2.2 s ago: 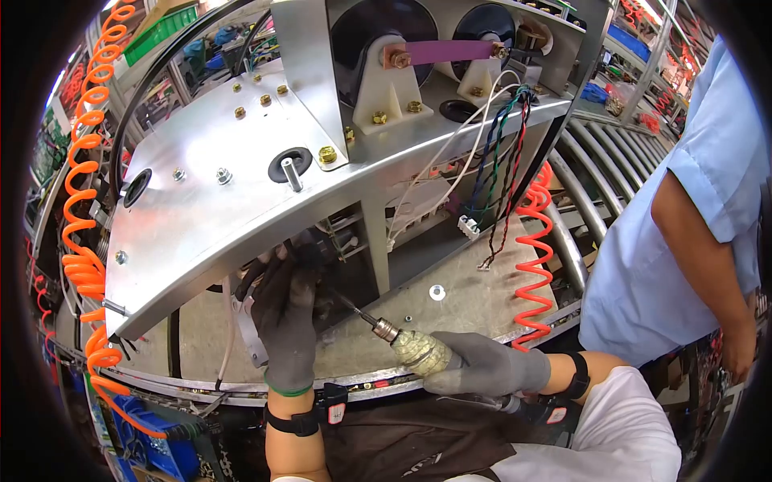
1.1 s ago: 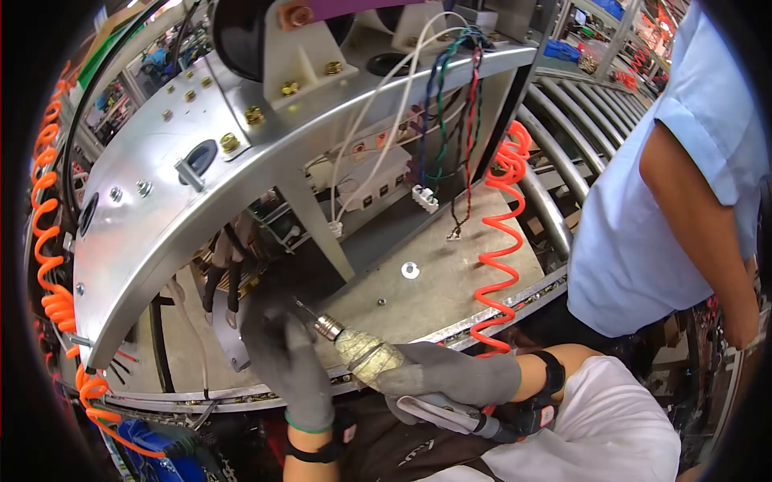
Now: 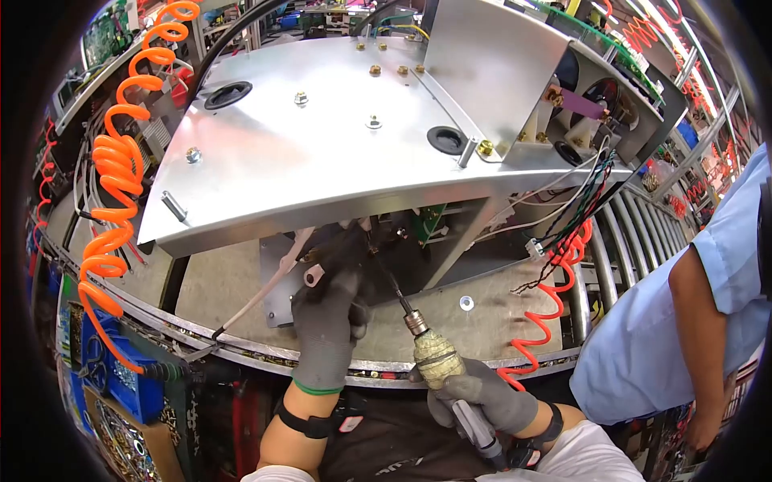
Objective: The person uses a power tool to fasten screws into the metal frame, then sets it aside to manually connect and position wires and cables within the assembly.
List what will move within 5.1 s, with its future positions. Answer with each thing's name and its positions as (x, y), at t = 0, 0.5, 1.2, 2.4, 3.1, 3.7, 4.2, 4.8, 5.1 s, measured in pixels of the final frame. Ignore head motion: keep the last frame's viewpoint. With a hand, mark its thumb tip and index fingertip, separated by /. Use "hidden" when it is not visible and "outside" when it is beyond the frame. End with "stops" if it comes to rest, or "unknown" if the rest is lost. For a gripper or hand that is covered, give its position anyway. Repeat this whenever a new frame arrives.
pneumatic screwdriver with taped grip: (449, 383) (448, 383) (452, 383) (467, 375) (468, 368) (463, 372) (456, 382) (469, 406) (481, 352)
bunch of black cables with ring terminals: (335, 247) (332, 243) (329, 246) (329, 233) (325, 238) (329, 241) (334, 242) (342, 243) (340, 238)
left hand: (358, 276)/(359, 282) (351, 246)/(366, 262) (365, 256)/(359, 227) (376, 252)/(368, 227) (378, 255)/(369, 226) (383, 234)/(381, 212) (393, 245)/(378, 208) (393, 260)/(387, 226) (380, 268)/(373, 243)
right hand: (448, 382)/(417, 381) (446, 381)/(414, 380) (452, 379)/(429, 382) (464, 391)/(437, 384) (463, 390)/(431, 366) (452, 388)/(426, 364) (438, 395)/(436, 356) (452, 424)/(437, 381) (467, 374)/(457, 338)

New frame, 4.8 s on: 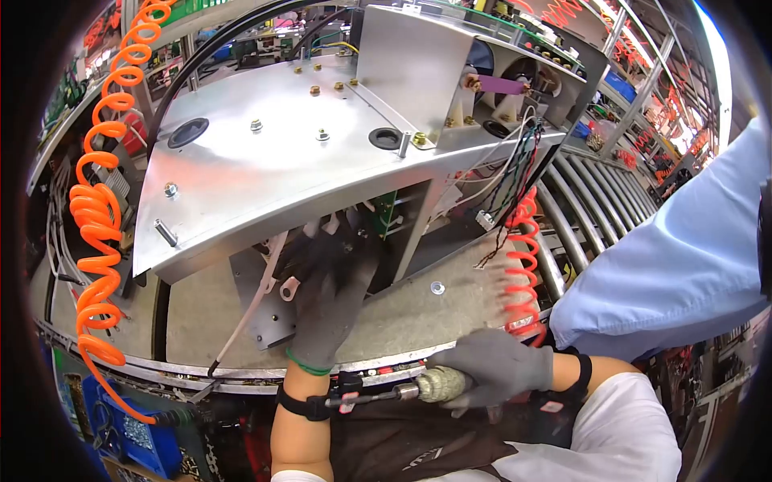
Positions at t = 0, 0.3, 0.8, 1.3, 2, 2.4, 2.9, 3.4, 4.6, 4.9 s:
pneumatic screwdriver with taped grip: (468, 380) (465, 328) (462, 305) stops
bunch of black cables with ring terminals: (314, 253) (310, 250) (305, 247) (301, 245) (297, 249) (302, 253) (300, 256) (294, 251) (288, 258) (288, 258)
left hand: (363, 258)/(351, 228) (353, 268)/(341, 247) (351, 267)/(344, 256) (344, 265)/(336, 255) (332, 254)/(327, 230) (338, 261)/(322, 233) (342, 260)/(328, 246) (348, 260)/(343, 247) (352, 249)/(336, 233) (351, 246)/(335, 230)
right hand: (458, 398)/(431, 362) (457, 351)/(438, 319) (415, 327)/(409, 279) (352, 291)/(358, 265) (344, 247)/(325, 229) (336, 247)/(328, 223) (342, 248)/(332, 231) (348, 246)/(327, 243) (332, 271)/(327, 253) (334, 271)/(333, 243)

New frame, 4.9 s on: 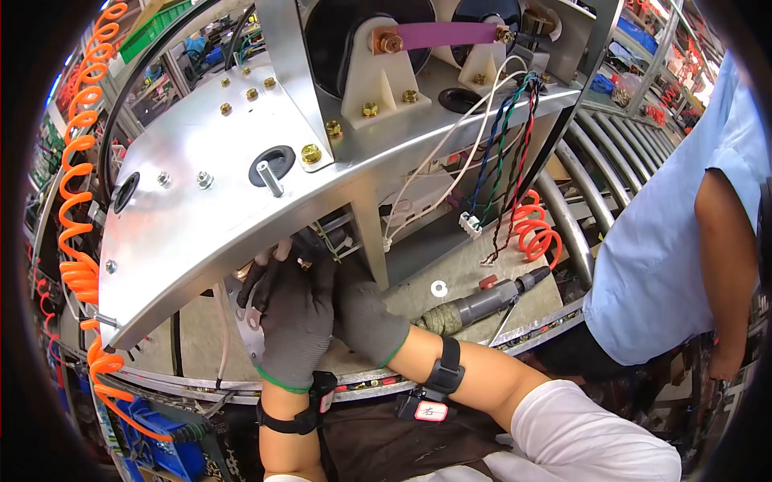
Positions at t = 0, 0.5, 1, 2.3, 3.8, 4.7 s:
left hand: (321, 263)/(305, 244) (323, 271)/(305, 256) (316, 268)/(298, 241) (304, 277)/(298, 250) (295, 264)/(293, 248) (312, 272)/(304, 248)
right hand: (311, 287)/(309, 256) (313, 287)/(314, 276) (320, 282)/(316, 263) (325, 276)/(309, 262) (314, 256)/(302, 239) (320, 302)/(311, 269)

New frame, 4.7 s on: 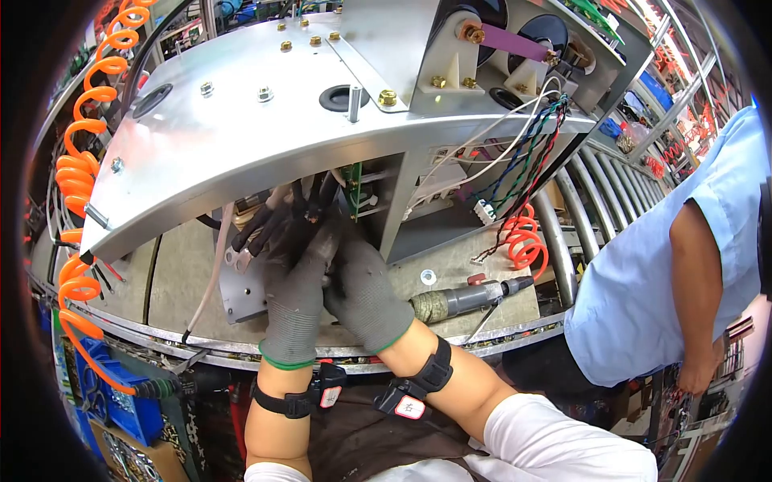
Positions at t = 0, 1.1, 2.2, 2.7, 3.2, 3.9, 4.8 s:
left hand: (327, 230)/(319, 208) (308, 216)/(319, 215) (320, 209)/(334, 197) (323, 208)/(325, 209) (312, 213)/(321, 220) (322, 199)/(333, 211) (306, 209)/(313, 216)
right hand: (321, 266)/(320, 230) (339, 213)/(336, 222) (354, 233)/(308, 195) (350, 231)/(321, 210) (338, 226)/(313, 203) (326, 227)/(314, 205) (334, 235)/(314, 202)

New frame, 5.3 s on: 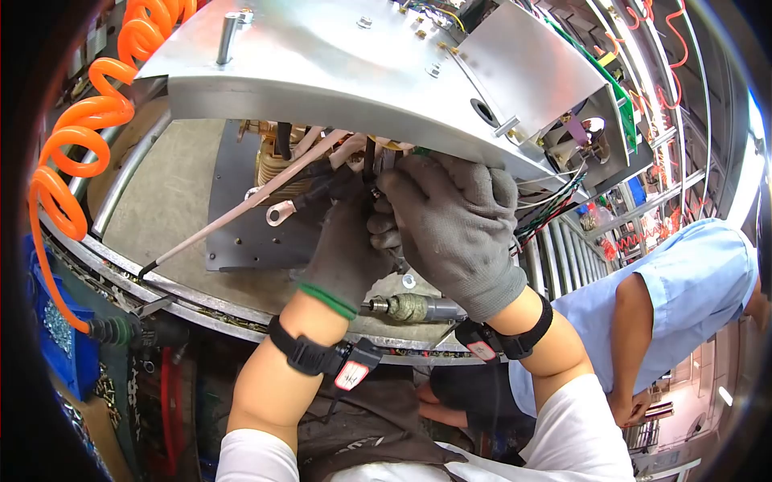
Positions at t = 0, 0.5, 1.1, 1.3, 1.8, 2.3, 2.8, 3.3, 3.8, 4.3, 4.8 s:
bunch of black cables with ring terminals: (328, 188) (331, 189) (333, 191) (334, 191) (324, 186) (330, 175) (307, 161) (302, 167) (318, 165) (333, 165) (350, 166)
left hand: (360, 179)/(386, 186) (357, 190)/(381, 191) (359, 198)/(373, 194) (366, 198)/(374, 201) (377, 233)/(364, 195) (400, 202)/(398, 175) (388, 199)/(387, 183) (379, 219)/(384, 191) (384, 215)/(393, 199) (391, 200)/(402, 189) (388, 207)/(402, 196)
right hand: (407, 213)/(402, 178) (406, 217)/(405, 184) (409, 215)/(409, 185) (412, 216)/(409, 186) (441, 270)/(441, 232) (362, 252)/(355, 236) (314, 247)/(312, 233) (299, 256)/(311, 224) (313, 235)/(307, 219) (315, 228)/(307, 217) (330, 233)/(325, 216)

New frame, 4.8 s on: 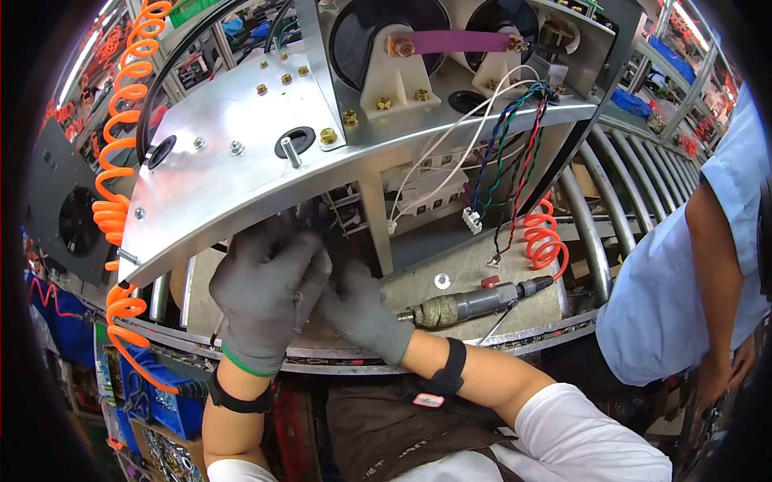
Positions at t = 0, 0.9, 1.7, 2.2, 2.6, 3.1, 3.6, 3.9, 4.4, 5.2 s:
bunch of black cables with ring terminals: (289, 224) hidden hidden hidden hidden hidden (269, 245) (275, 247) (280, 252) (288, 260)
left hand: (312, 253)/(309, 242) (308, 247)/(301, 232) (292, 257)/(287, 232) (308, 249)/(301, 224) (309, 237)/(298, 217) (303, 247)/(290, 221) (295, 259)/(284, 239) (303, 260)/(293, 237) (302, 252)/(297, 241) (341, 253)/(357, 227)
right hand: (317, 276)/(317, 260) (323, 258)/(322, 229) (319, 243)/(330, 212) (327, 246)/(327, 215) (312, 258)/(317, 217) (317, 259)/(318, 224) (315, 253)/(318, 213) (319, 248)/(329, 216) (333, 260)/(322, 256) (341, 256)/(324, 232)

